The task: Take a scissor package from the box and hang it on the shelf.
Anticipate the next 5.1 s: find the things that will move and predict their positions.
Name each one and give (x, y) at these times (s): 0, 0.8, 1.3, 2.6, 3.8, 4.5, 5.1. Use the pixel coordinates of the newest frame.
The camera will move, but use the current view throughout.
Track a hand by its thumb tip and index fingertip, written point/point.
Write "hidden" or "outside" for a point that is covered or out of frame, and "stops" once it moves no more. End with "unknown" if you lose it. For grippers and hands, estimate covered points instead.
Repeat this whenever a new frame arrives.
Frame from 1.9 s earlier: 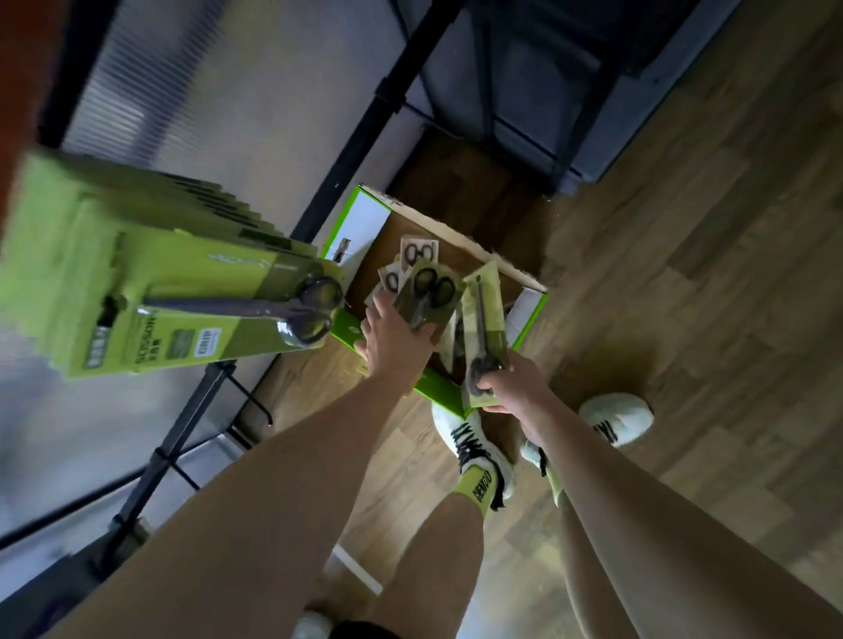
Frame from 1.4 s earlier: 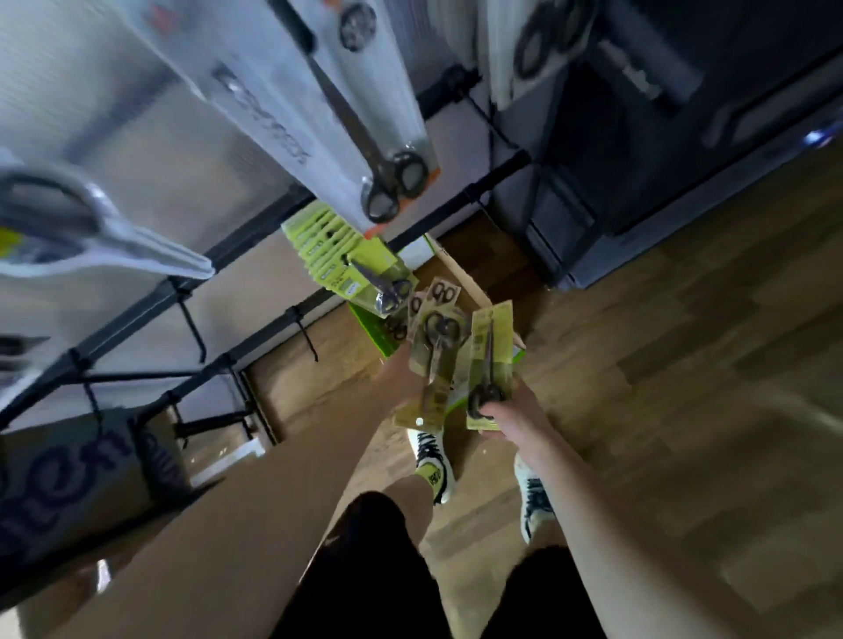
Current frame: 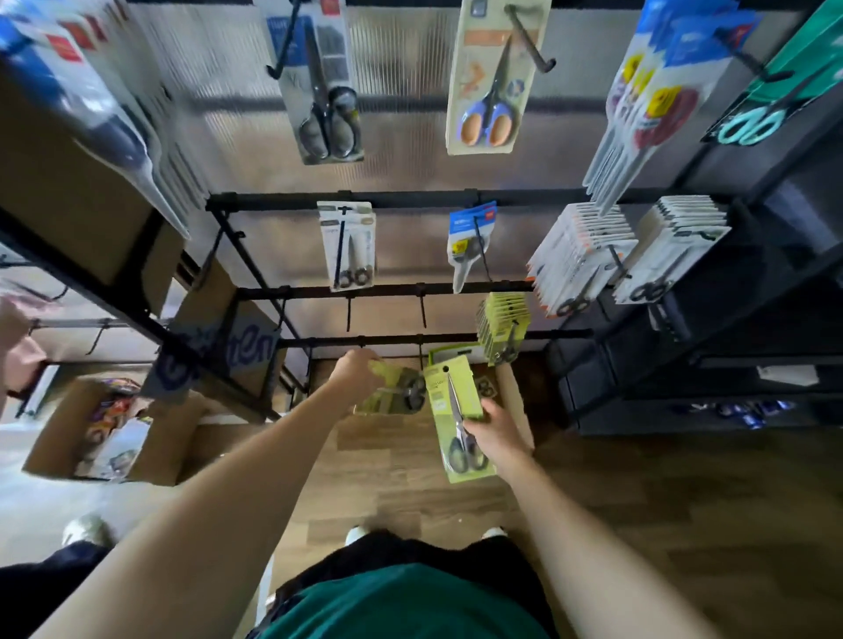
yellow-green scissors package: (458, 419) (447, 355) (440, 349) (433, 290) (433, 290) hidden hidden
yellow-green scissors package: (391, 390) (392, 366) (388, 362) (410, 362) (420, 333) (420, 315) (420, 315)
left hand: (377, 380)/(377, 364) (402, 338)/(400, 342) (388, 334)/(393, 340) (409, 337)/(410, 339) (392, 317)/(391, 314) (438, 366)/(436, 363) (488, 409)/(483, 401)
right hand: (464, 429)/(464, 415) (455, 362)/(458, 362) (451, 357)/(455, 352) (421, 357)/(426, 347) (446, 335)/(449, 328) (475, 398)/(481, 399) (516, 439)/(519, 439)

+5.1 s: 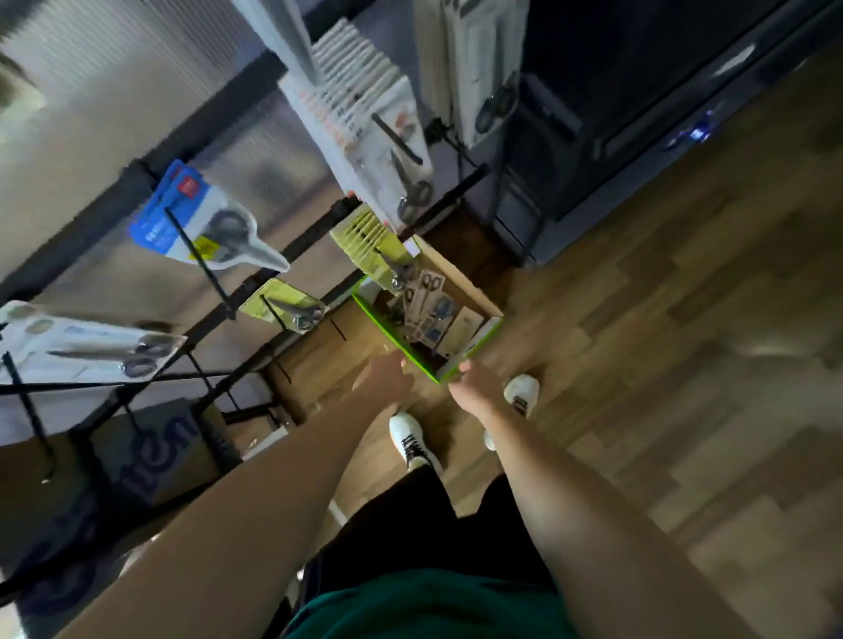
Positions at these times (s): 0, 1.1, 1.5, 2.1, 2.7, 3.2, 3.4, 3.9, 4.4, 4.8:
yellow-green scissors package: (460, 332) (460, 332) (470, 327) (455, 340) (494, 339) (433, 364) (394, 401) (339, 424) (325, 395) (325, 354)
blue-handled scissors in white and blue package: (439, 316) (439, 316) (441, 318) (433, 326) (461, 318) (380, 393) (330, 437) (254, 477) (260, 429) (261, 388)
left hand: (407, 372)/(401, 360) (429, 333)/(427, 324) (431, 331)/(424, 326) (424, 333)/(424, 326) (447, 322)/(444, 317) (367, 392)/(369, 376) (310, 433)/(318, 438) (225, 472)/(237, 444) (244, 418)/(248, 400) (247, 374)/(243, 367)
right hand: (454, 380)/(460, 370) (451, 338)/(456, 331) (454, 330)/(474, 331) (461, 337)/(461, 332) (501, 352)/(492, 320) (447, 399)/(440, 366) (409, 419)/(386, 379) (341, 440)/(335, 402) (305, 383)/(318, 373) (298, 336)/(307, 327)

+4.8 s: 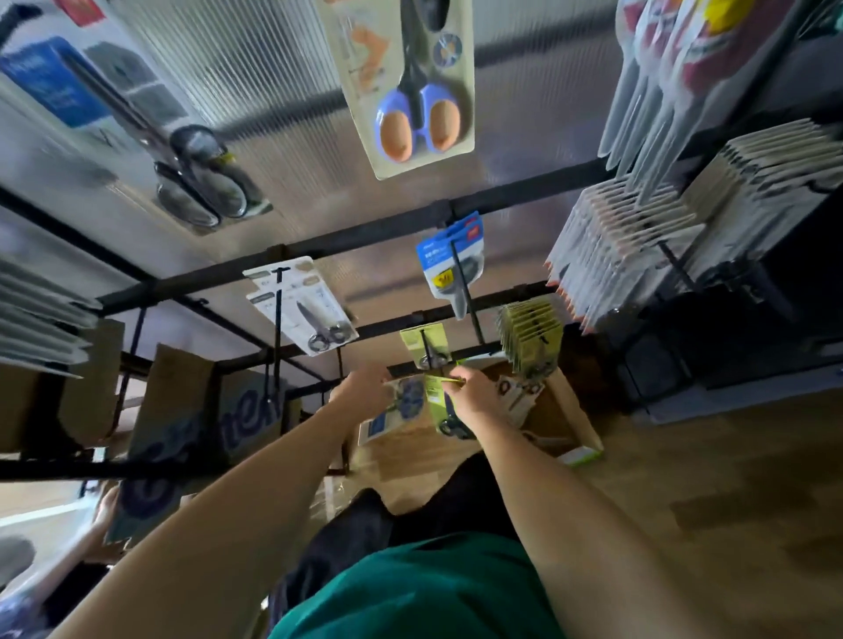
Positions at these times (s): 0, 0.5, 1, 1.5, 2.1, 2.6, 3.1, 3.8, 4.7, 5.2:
yellow-green scissors package: (448, 406) (431, 393) (428, 349) stops
blue-handled scissors in white and blue package: (393, 408) (385, 401) (378, 419) (404, 420) (486, 422) (534, 401) (540, 359) (358, 317) (166, 309) (188, 195)
left hand: (390, 390)/(384, 382) (381, 381)/(381, 375) (366, 402)/(367, 401) (402, 400)/(402, 384) (411, 384)/(413, 381) (452, 362)/(450, 352) (443, 372)/(443, 340) (268, 333)/(279, 319) (90, 331)/(108, 293) (81, 270)/(99, 240)
right hand: (446, 379)/(451, 375) (436, 369)/(438, 365) (461, 377)/(456, 377) (430, 425)/(441, 387) (499, 437)/(505, 428) (555, 419)/(549, 408) (560, 379)/(550, 359) (364, 338)/(346, 314) (112, 341)/(102, 320) (146, 196)/(178, 200)

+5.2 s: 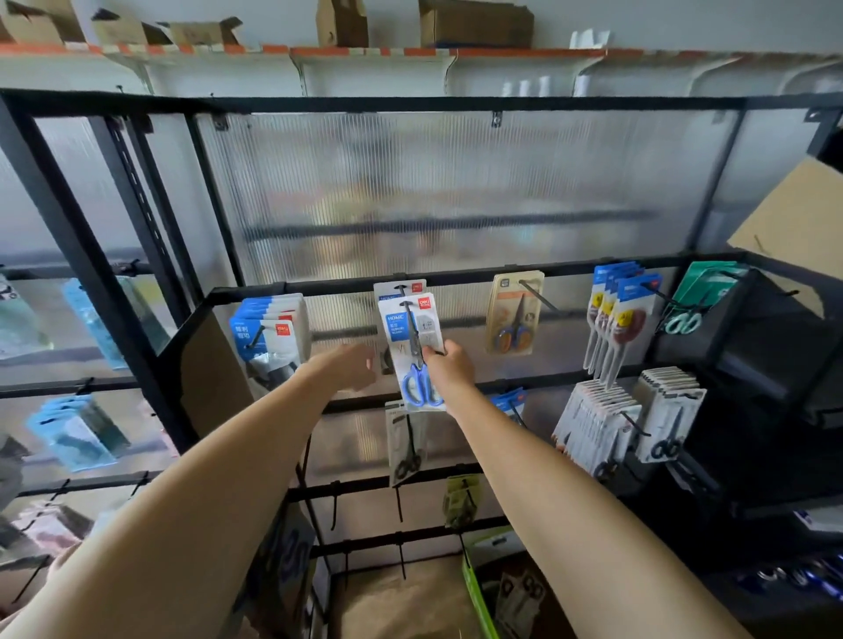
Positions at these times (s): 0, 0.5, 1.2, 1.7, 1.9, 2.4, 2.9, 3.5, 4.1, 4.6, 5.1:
blue-handled scissors in white and blue package: (414, 350) (395, 336) stops
left hand: (369, 372)/(371, 363) (377, 379)/(371, 369) (530, 476)/(521, 467) (597, 535)/(587, 520) (601, 549)/(590, 533) (573, 598)/(571, 592) (527, 625)/(523, 616) (528, 598)/(520, 587) (528, 626)/(519, 619) (522, 620)/(512, 599) (518, 613)/(521, 605)
right hand: (427, 345)/(426, 350) (420, 346)/(441, 351) (585, 506)/(592, 508) (647, 574)/(651, 572) (640, 600)/(650, 597) (600, 636)/outside outside outside outside outside outside

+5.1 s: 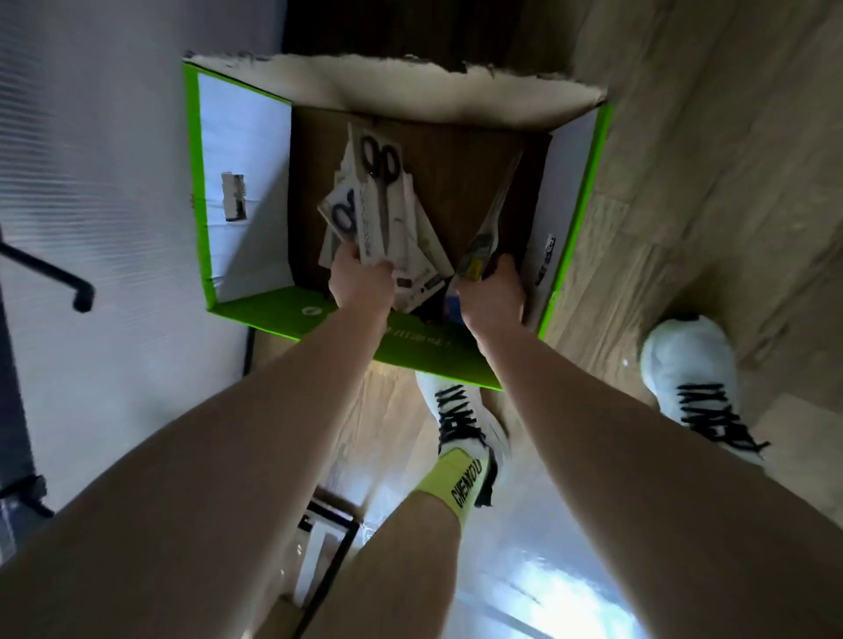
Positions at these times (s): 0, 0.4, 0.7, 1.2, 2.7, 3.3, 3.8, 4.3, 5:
small scissors in shaped package with blue header: (479, 250) (569, 336) hidden hidden hidden hidden hidden hidden hidden
black-handled scissors in white package: (378, 204) (424, 331) hidden hidden hidden hidden hidden hidden hidden
left hand: (384, 262)/(375, 239) (386, 326)/(387, 325) unknown
right hand: (467, 273)/(484, 271) (604, 328)/(592, 291) unknown

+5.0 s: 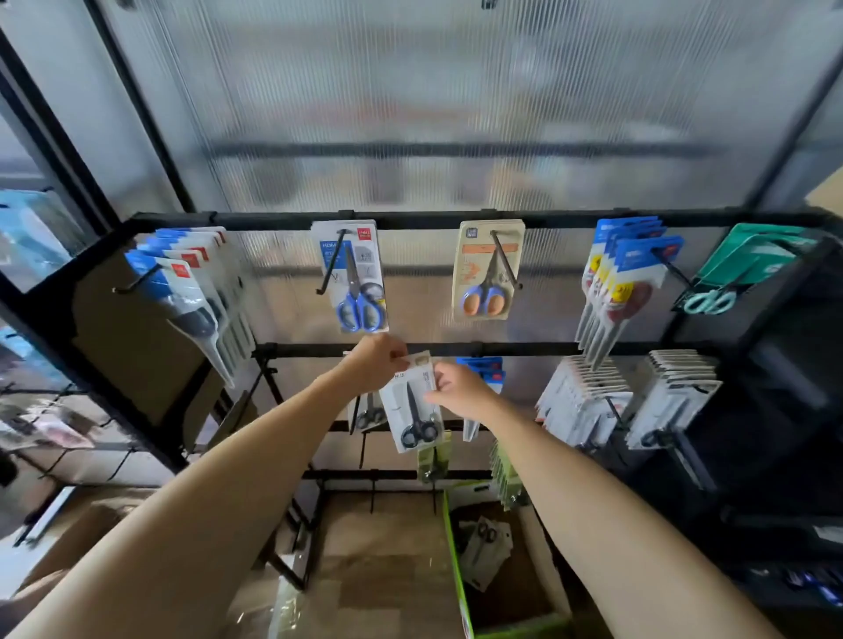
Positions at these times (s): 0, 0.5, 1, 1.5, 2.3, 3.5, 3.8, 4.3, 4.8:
black-handled scissors in white package: (411, 403) (431, 392) (424, 397) (431, 424) (672, 464) (714, 456) (719, 454) (690, 417) (731, 401)
left hand: (404, 361)/(400, 366) (400, 378)/(392, 364) (387, 401)/(393, 386) (413, 405)/(434, 394) (592, 406)/(595, 401) (678, 388)/(682, 389) (716, 387)/(711, 384) (648, 346)/(659, 343) (650, 373)/(644, 369)
right hand: (426, 399)/(419, 382) (454, 391)/(449, 384) (472, 421)/(494, 415) (463, 440)/(473, 406) (704, 490)/(691, 475) (731, 460)/(729, 466) (734, 456)/(729, 457) (719, 483)/(711, 476) (818, 435)/(814, 422)

